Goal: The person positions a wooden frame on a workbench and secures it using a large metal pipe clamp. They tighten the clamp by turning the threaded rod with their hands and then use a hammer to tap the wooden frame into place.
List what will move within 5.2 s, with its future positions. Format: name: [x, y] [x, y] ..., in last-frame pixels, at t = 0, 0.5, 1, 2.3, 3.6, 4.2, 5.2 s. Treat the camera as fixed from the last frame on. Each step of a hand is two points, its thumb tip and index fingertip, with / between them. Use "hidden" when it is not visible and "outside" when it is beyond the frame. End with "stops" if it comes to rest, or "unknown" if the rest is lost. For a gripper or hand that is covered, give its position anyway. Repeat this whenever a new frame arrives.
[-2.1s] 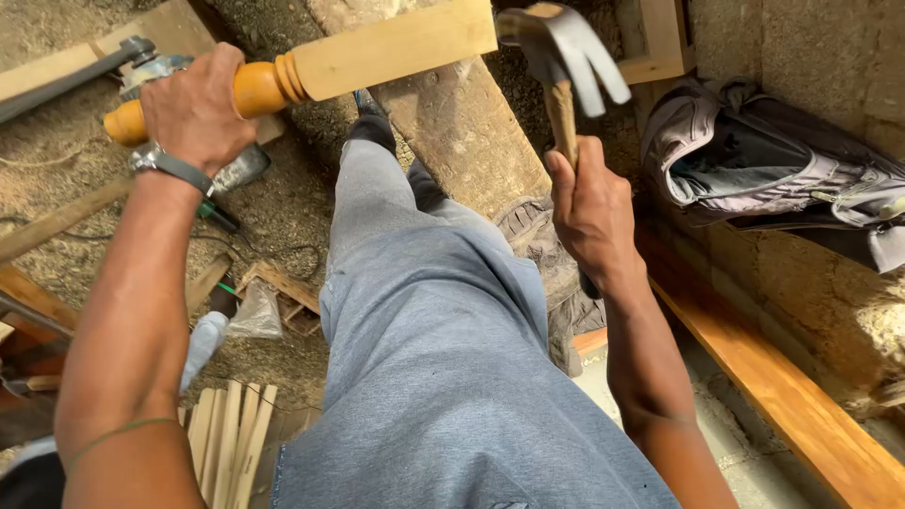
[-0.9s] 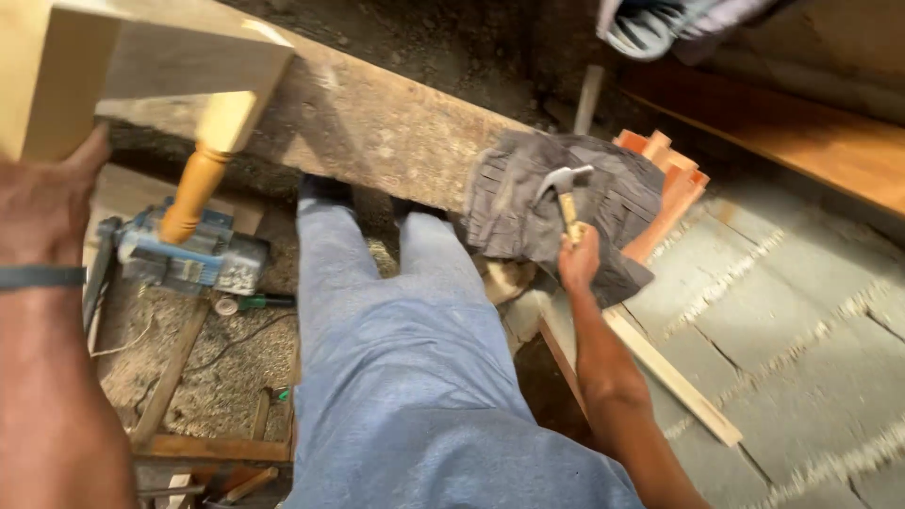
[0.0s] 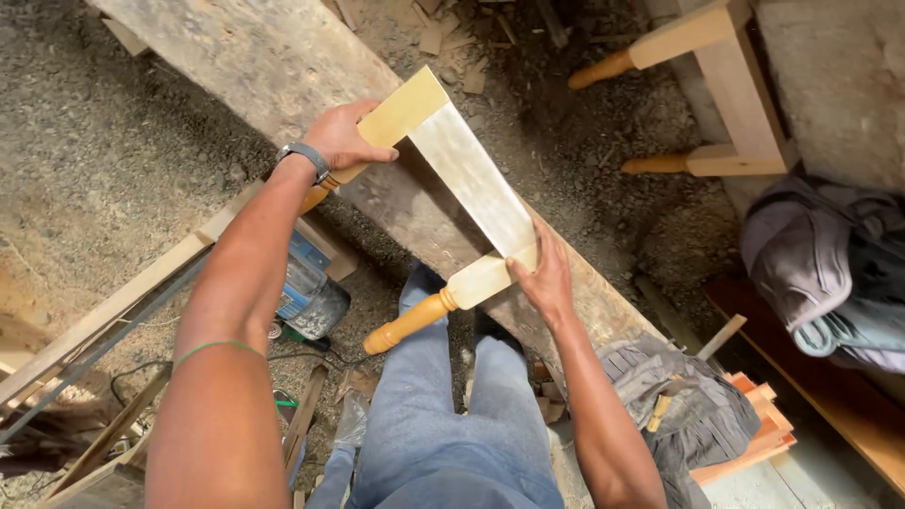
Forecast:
wooden frame with two turned legs: [467, 177] [452, 172] [452, 172] [452, 172] [452, 172] [445, 160] [526, 186]
left hand: [395, 163]/[383, 113] [385, 274]/[375, 260] [434, 471]/[439, 469] [438, 473]/[453, 478] [423, 473]/[420, 459] [379, 340]/[382, 331] [420, 465]/[418, 459]
right hand: [509, 269]/[534, 223] [539, 312]/[552, 313] [615, 318]/[633, 331] [507, 379]/[515, 357] outside [468, 239]/[496, 186] [488, 270]/[543, 220]

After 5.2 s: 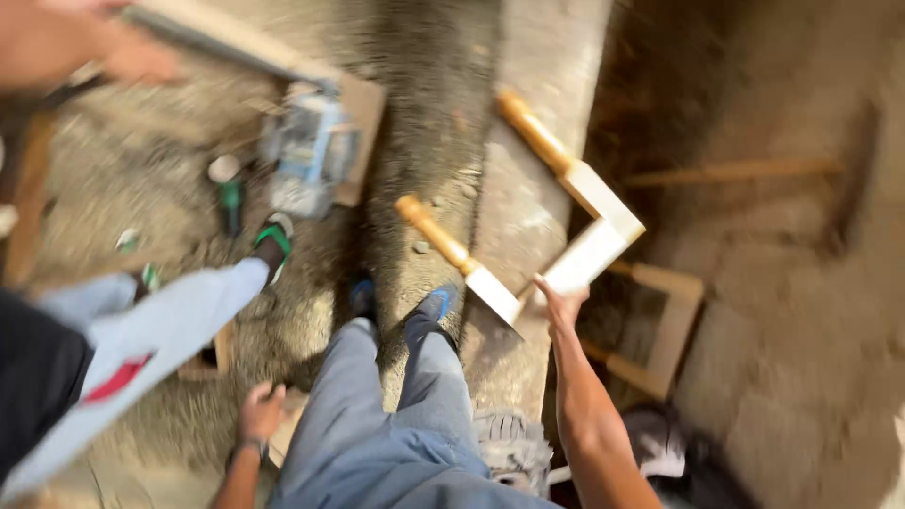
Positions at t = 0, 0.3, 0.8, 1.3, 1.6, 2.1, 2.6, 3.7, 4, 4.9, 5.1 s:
wooden frame with two turned legs: [587, 257] [578, 249] [585, 230] stops
long metal pipe clamp: outside outside outside outside outside outside outside [55, 176] [73, 142] [545, 191] [555, 192]
left hand: [285, 382]/[276, 380] [310, 388]/[299, 378] [306, 396]/[292, 383] [293, 419]/[280, 404] [295, 435]/[290, 430] [295, 432]/[288, 424] [293, 428]/[285, 419] outside outside [593, 257]/[579, 243] [591, 244]/[585, 230]
right hand: [534, 275]/[581, 283] [535, 266]/[596, 268] [548, 247]/[603, 238] [569, 330]/[593, 324] [538, 374]/[543, 387] [571, 327]/[574, 318] [551, 349]/[551, 341] [150, 331]/[163, 267] [177, 338]/[191, 278] [477, 419]/[507, 409] [488, 387]/[509, 385]

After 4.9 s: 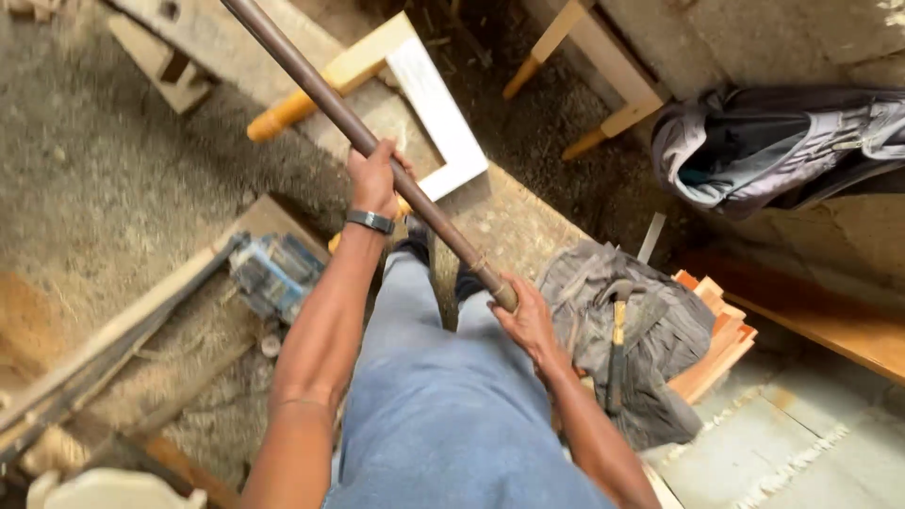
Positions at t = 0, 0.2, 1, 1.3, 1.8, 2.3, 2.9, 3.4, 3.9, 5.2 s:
wooden frame with two turned legs: [433, 102] [433, 102] [433, 102] [424, 127] [425, 138] [425, 138] [420, 156] [424, 168] [427, 183] [414, 153]
long metal pipe clamp: [361, 139] [389, 115] [382, 86] [365, 100] [378, 114] [380, 117] [385, 116] [393, 97] [387, 102] [383, 45]
left hand: [395, 146]/[383, 149] [418, 126]/[405, 124] [415, 112]/[403, 113] [401, 120]/[390, 121] [408, 138]/[396, 134] [407, 139]/[395, 136] [404, 141]/[389, 136] [420, 127]/[398, 133] outside outside
right hand: [488, 311]/[499, 282] [485, 282]/[498, 263] [486, 195]/[501, 195] [460, 187]/[471, 166] [432, 283]/[454, 274] [447, 203]/[463, 184] [420, 247]/[467, 230] [415, 238]/[460, 231] [408, 237]/[461, 227] outside

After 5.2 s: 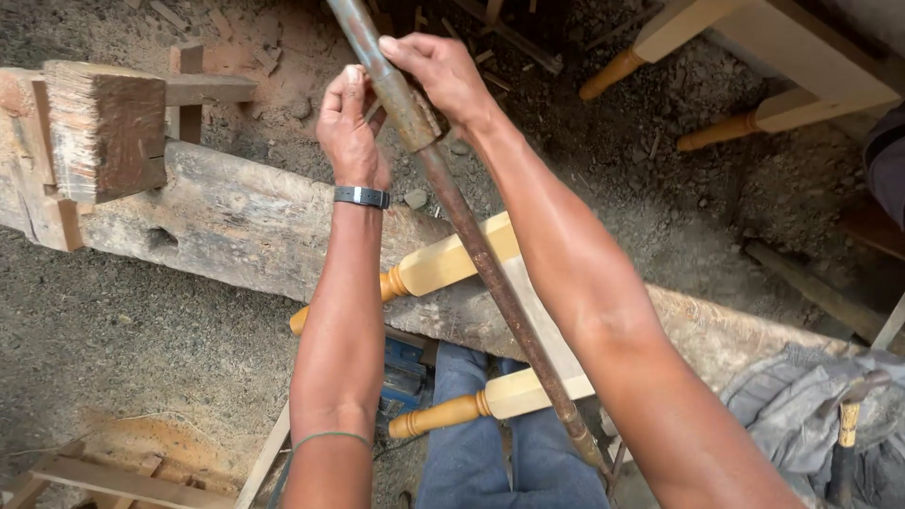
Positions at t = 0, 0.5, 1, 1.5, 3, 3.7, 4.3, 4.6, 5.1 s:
long metal pipe clamp: [455, 209] [454, 195] [449, 202] [467, 214] [505, 290] [524, 298] [533, 302] [518, 300] [493, 285]
left hand: [353, 71]/[360, 69] [399, 80]/[400, 69] [386, 77]/[382, 71] [429, 120]/[412, 113] [454, 194]/[390, 165] [532, 301]/[491, 300] [530, 302]/[488, 298] [517, 299]/[478, 294] [514, 296]/[478, 293]
right hand: [390, 34]/[386, 55] [401, 32]/[397, 57] [505, 65]/[506, 75] [520, 330]/[541, 322] [667, 445]/[653, 444] [627, 449]/[624, 453] [646, 452]/[627, 449] [626, 441]/[622, 433] outside

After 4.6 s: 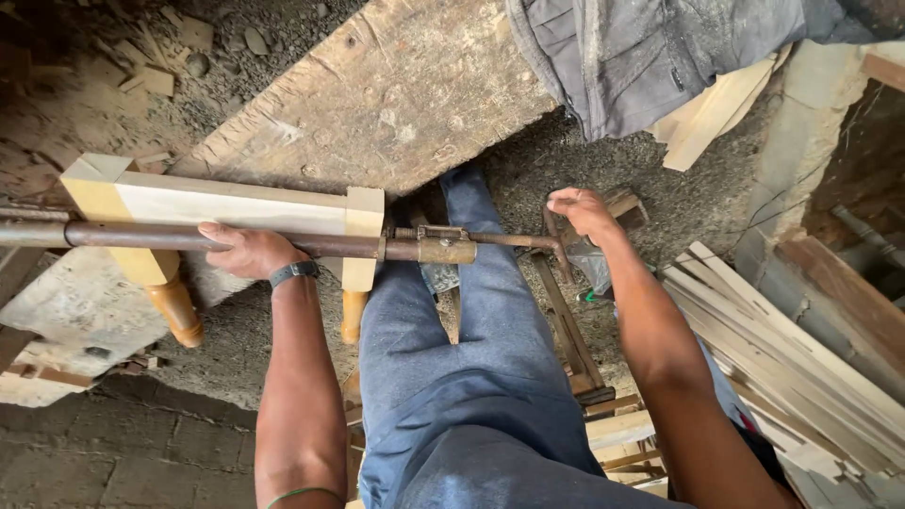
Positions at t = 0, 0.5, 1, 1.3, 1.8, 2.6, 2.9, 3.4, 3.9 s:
long metal pipe clamp: [191, 238] [189, 234] [167, 232] [164, 235] [101, 234] [103, 216] [90, 222] [74, 226] [76, 229]
left hand: [204, 231]/[204, 245] [208, 228]/[208, 242] [207, 223]/[215, 234] [207, 221]/[214, 233] outside/[6, 247] [24, 195]/[6, 227] [21, 201]/[4, 233] [21, 204]/outside [22, 202]/outside
right hand: [545, 206]/[548, 195] [577, 326]/[593, 330] [362, 261]/[364, 244] [369, 264]/[375, 239] [390, 260]/[397, 237] [423, 264]/[440, 224] [172, 136]/[178, 147] outside outside

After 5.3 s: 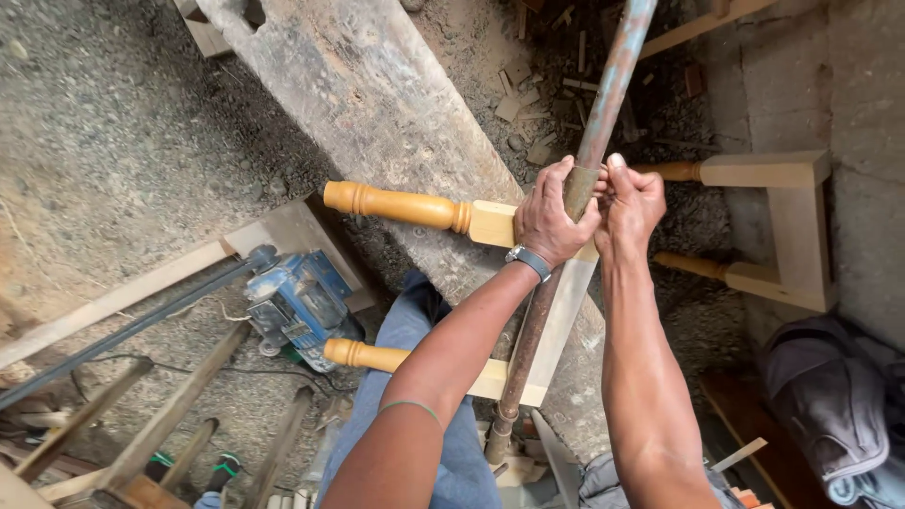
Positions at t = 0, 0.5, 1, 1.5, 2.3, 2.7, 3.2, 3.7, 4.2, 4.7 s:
right hand: [617, 151]/[628, 168] [622, 159]/[634, 169] [622, 159]/[636, 161] [615, 165]/[625, 162] [613, 169]/[629, 172] [613, 171]/[628, 172] [607, 173]/[621, 169] [614, 167]/[610, 163] [612, 170]/[605, 169] [612, 164]/[605, 160]

